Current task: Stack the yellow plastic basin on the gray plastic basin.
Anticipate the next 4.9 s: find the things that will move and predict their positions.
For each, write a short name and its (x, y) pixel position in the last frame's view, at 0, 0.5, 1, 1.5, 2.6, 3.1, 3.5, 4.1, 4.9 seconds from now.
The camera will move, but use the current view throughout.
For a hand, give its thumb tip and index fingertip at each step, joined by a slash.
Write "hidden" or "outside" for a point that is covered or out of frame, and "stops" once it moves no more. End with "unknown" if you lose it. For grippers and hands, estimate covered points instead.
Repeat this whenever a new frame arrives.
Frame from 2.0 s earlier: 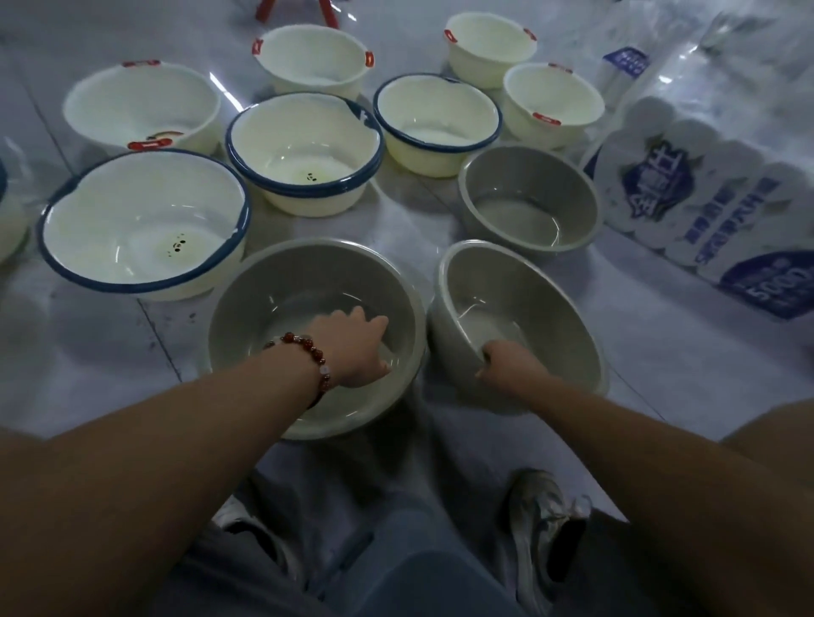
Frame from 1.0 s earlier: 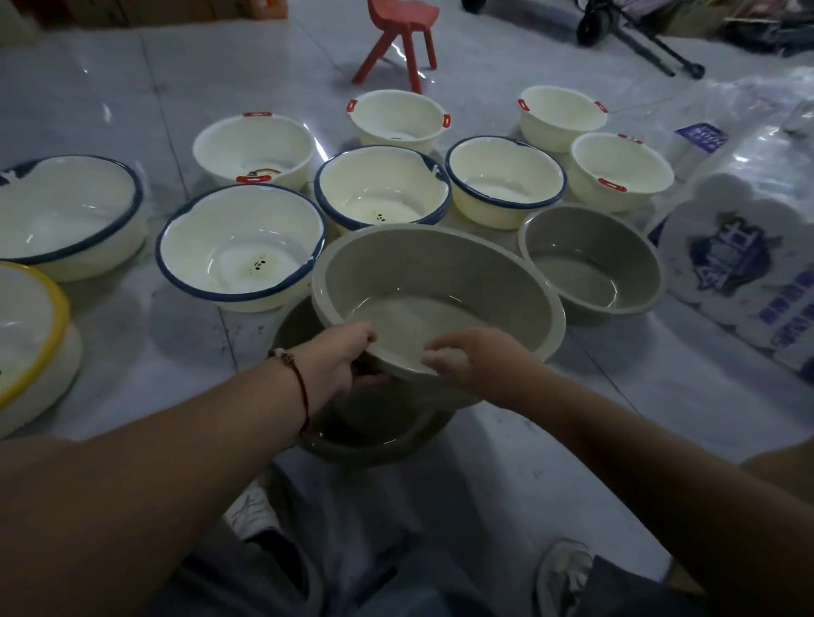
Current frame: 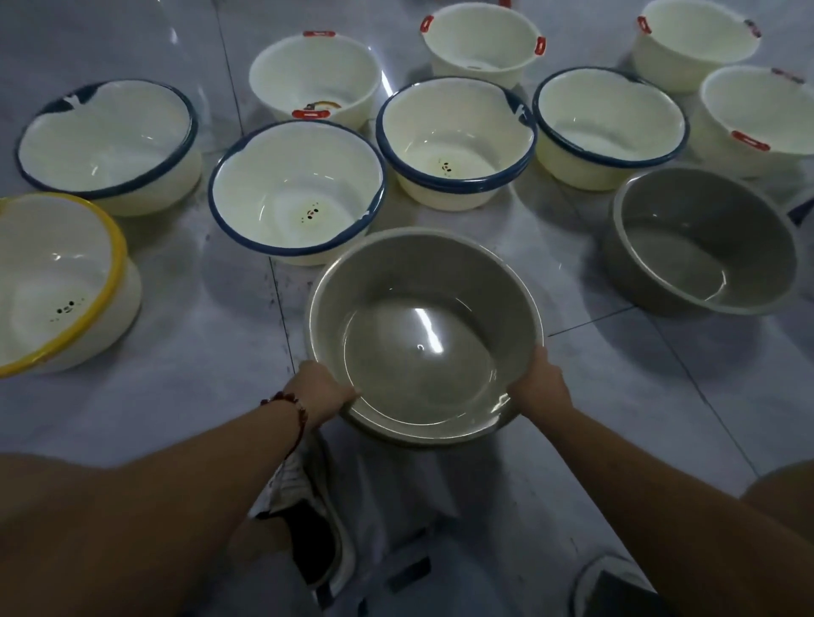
gray plastic basin: (425, 335) (478, 329) stops
gray plastic basin: (703, 242) (703, 242) (703, 242) (703, 242) (701, 236) (693, 262) (702, 255) (714, 260) (512, 292)
left hand: (364, 391)/(335, 390) (412, 381)/(394, 370) (533, 294)/(525, 232) (570, 287)/(556, 224) (639, 273)/(625, 255) (631, 280)/(614, 265) (633, 275)/(620, 255) (600, 262)/(583, 240) (416, 260)/(407, 263)
right hand: (516, 387)/(530, 354) (556, 385)/(587, 352) (617, 316)/(632, 288) (696, 324)/(728, 283) (656, 287)/(660, 297) (703, 304)/(699, 312) (711, 294)/(713, 295) outside (650, 336)/(652, 343)

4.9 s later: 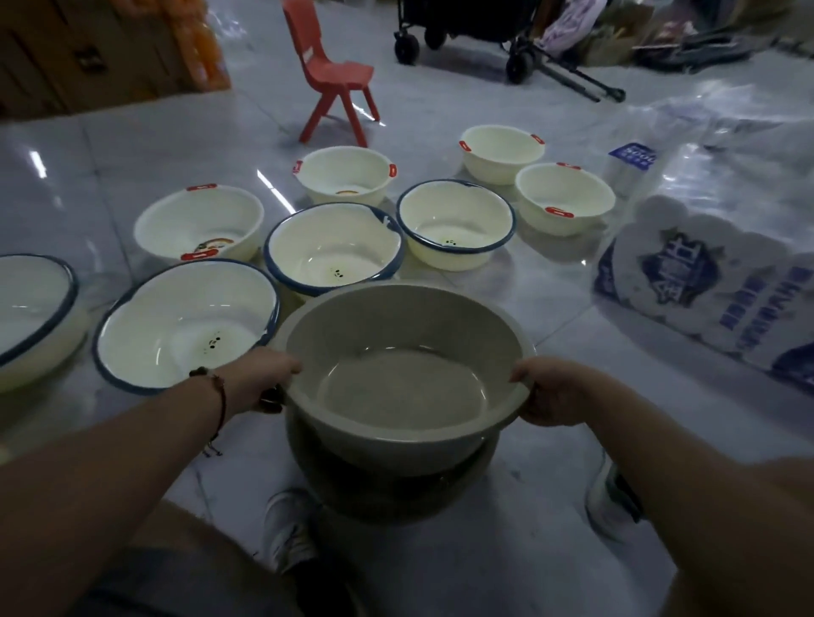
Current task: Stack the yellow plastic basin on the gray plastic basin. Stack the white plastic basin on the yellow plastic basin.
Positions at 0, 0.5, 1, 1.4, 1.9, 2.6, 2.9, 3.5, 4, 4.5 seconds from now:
gray plastic basin: (402, 375) (396, 404) (431, 457) (426, 460) (443, 439) stops
left hand: (301, 372)/(295, 375) (305, 405)/(289, 424) (343, 447)/(322, 440) (339, 462)/(308, 461) (327, 402)/(314, 358) (103, 388)/(62, 363) outside outside outside outside
right hand: (507, 385)/(510, 392) (498, 423)/(507, 427) (509, 451)/(532, 424) (501, 456)/(526, 408) (410, 395)/(420, 350) (215, 374)/(210, 334) outside outside outside outside

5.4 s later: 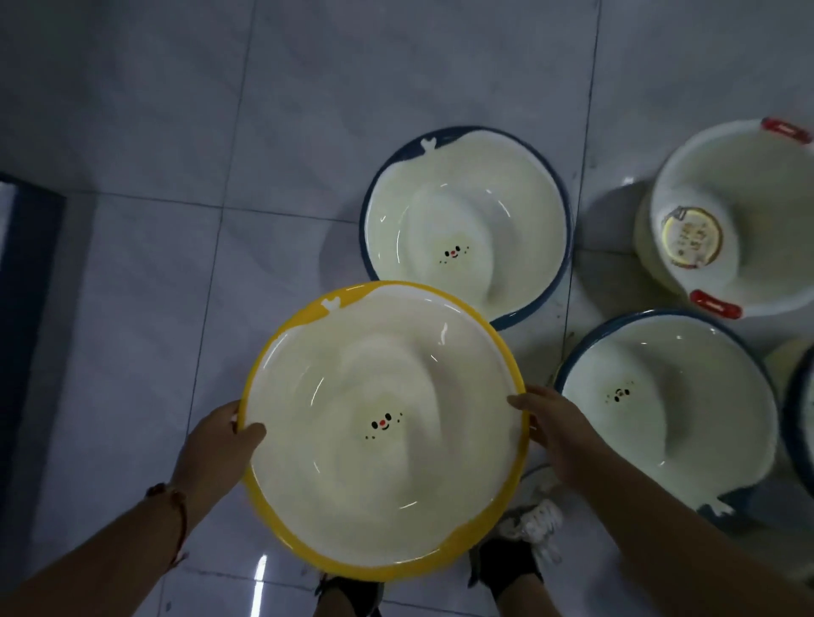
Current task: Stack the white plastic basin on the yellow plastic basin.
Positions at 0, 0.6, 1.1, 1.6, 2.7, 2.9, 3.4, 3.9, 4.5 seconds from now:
yellow-rimmed plastic basin: (383, 430) (486, 264) (469, 209) (464, 232) (447, 213) (447, 213) (447, 213) (447, 213) hidden
white basin with blue rim: (665, 413) (665, 413) (665, 413) (665, 413) (665, 413) (665, 413) (661, 419) (688, 392) (498, 191)
left hand: (266, 425)/(268, 417) (353, 255)/(368, 235) (366, 194)/(374, 177) (380, 215)/(379, 210) (618, 364)/(653, 336) (610, 372)/(639, 344) (589, 366)/(610, 336) (623, 296)/(617, 287) (393, 161)/(386, 164)
right hand: (506, 402)/(504, 390) (656, 258)/(655, 239) (580, 196)/(580, 191) (545, 254)/(575, 235) (687, 453)/(714, 425) (688, 519)/(718, 497) (695, 510)/(701, 508) (783, 491)/(790, 491) (592, 255)/(613, 246)

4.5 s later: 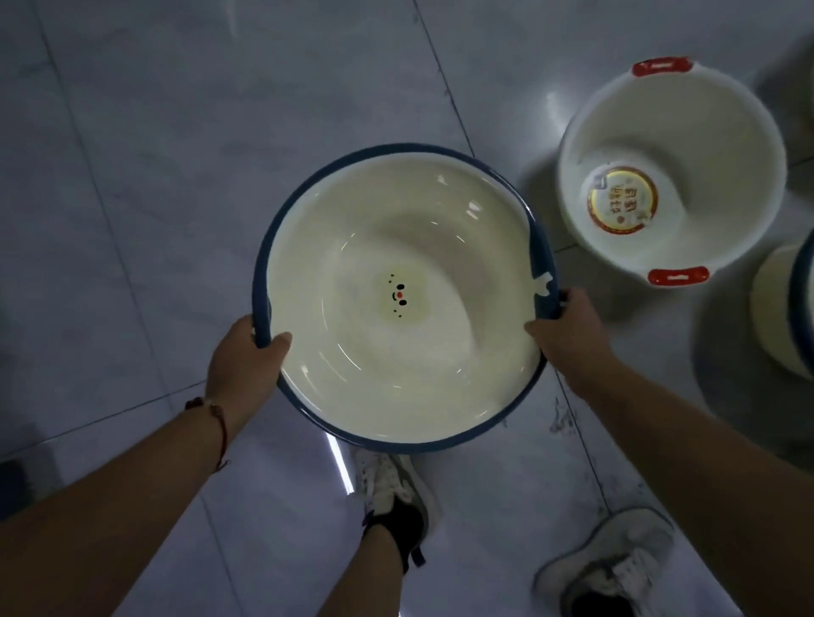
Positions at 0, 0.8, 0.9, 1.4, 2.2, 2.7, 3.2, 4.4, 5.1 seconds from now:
white basin with blue rim: (404, 298) (620, 393) (636, 399) (626, 412) stops
left hand: (285, 330)/(281, 331) (509, 378)/(502, 375) (525, 376)/(519, 374) (625, 392)/(626, 329) unknown
right hand: (528, 323)/(545, 297) (731, 469)/(749, 443) (743, 484)/(763, 461) outside unknown

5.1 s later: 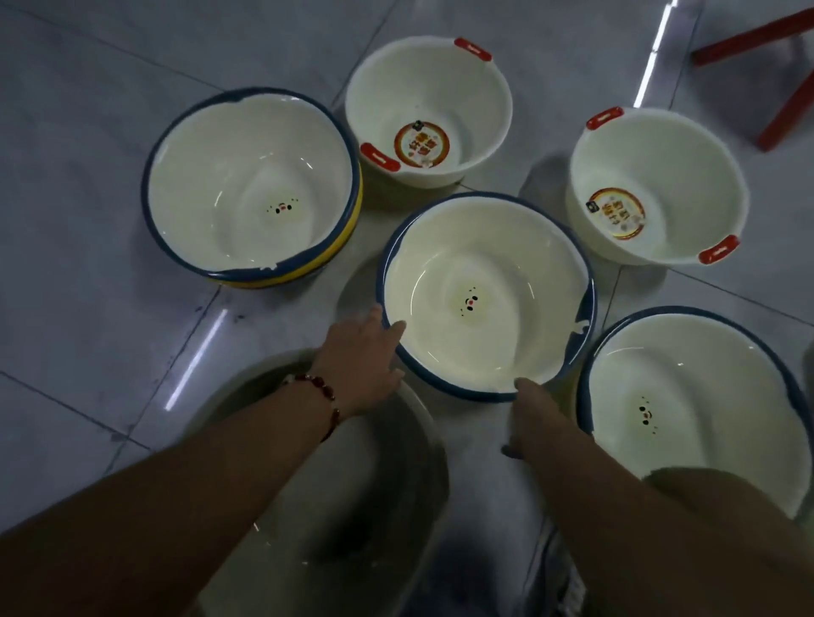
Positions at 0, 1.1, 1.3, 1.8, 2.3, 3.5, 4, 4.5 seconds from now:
white basin with thick blue rim: (486, 295) (350, 251) (249, 239) (186, 151) (228, 172) (343, 244) (330, 245) (330, 245)
left hand: (403, 368)/(402, 314) (88, 350)/(130, 331) (70, 335)/(100, 336) (56, 209)/(73, 222) (152, 214)/(156, 236) (280, 303)/(272, 304) (327, 341)/(300, 268) (490, 433)/(481, 344)
right hand: (509, 377)/(518, 398) (409, 329)/(432, 317) (321, 311)/(358, 295) (269, 157)/(294, 169) (300, 171)/(320, 179) (423, 289)/(440, 288) (407, 306)/(418, 247) (571, 427)/(612, 384)

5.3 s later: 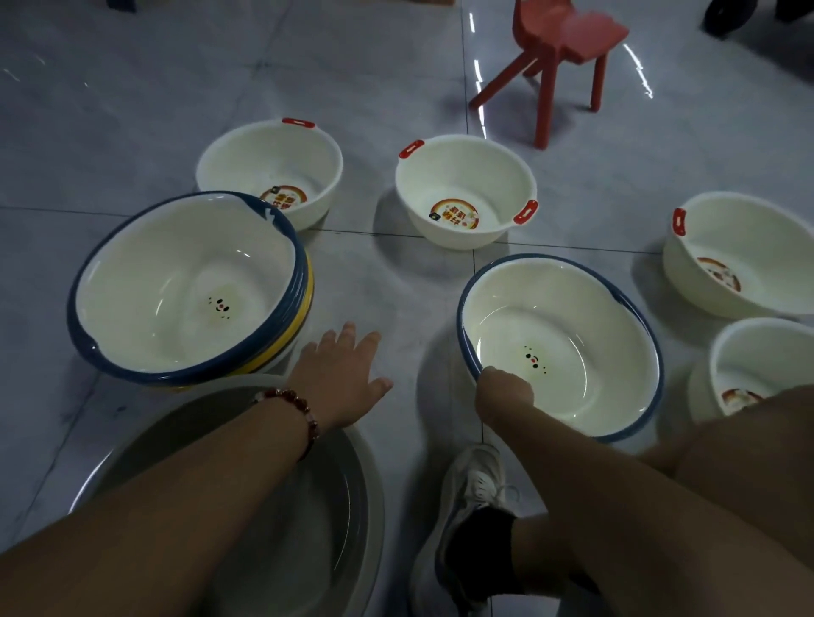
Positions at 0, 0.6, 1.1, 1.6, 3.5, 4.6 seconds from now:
yellow-rimmed plastic basin: (282, 333) (282, 333) (282, 333) hidden (426, 358) hidden
white basin with thick blue rim: (188, 288) (188, 288) (188, 288) (188, 288) (420, 346) hidden
white basin with blue rim: (560, 346) (487, 333) (354, 313) (168, 271) (423, 263) (443, 255)
left hand: (391, 375)/(375, 326) (289, 406)/(274, 349) (188, 394)/(188, 374) (104, 366)/(118, 372) (402, 372)/(383, 322) (606, 375)/(615, 313)
right hand: (493, 392)/(492, 385) (498, 322)/(499, 312) (374, 304)/(357, 301) (234, 320)/(187, 303) (470, 337)/(477, 332) (674, 429)/(711, 388)

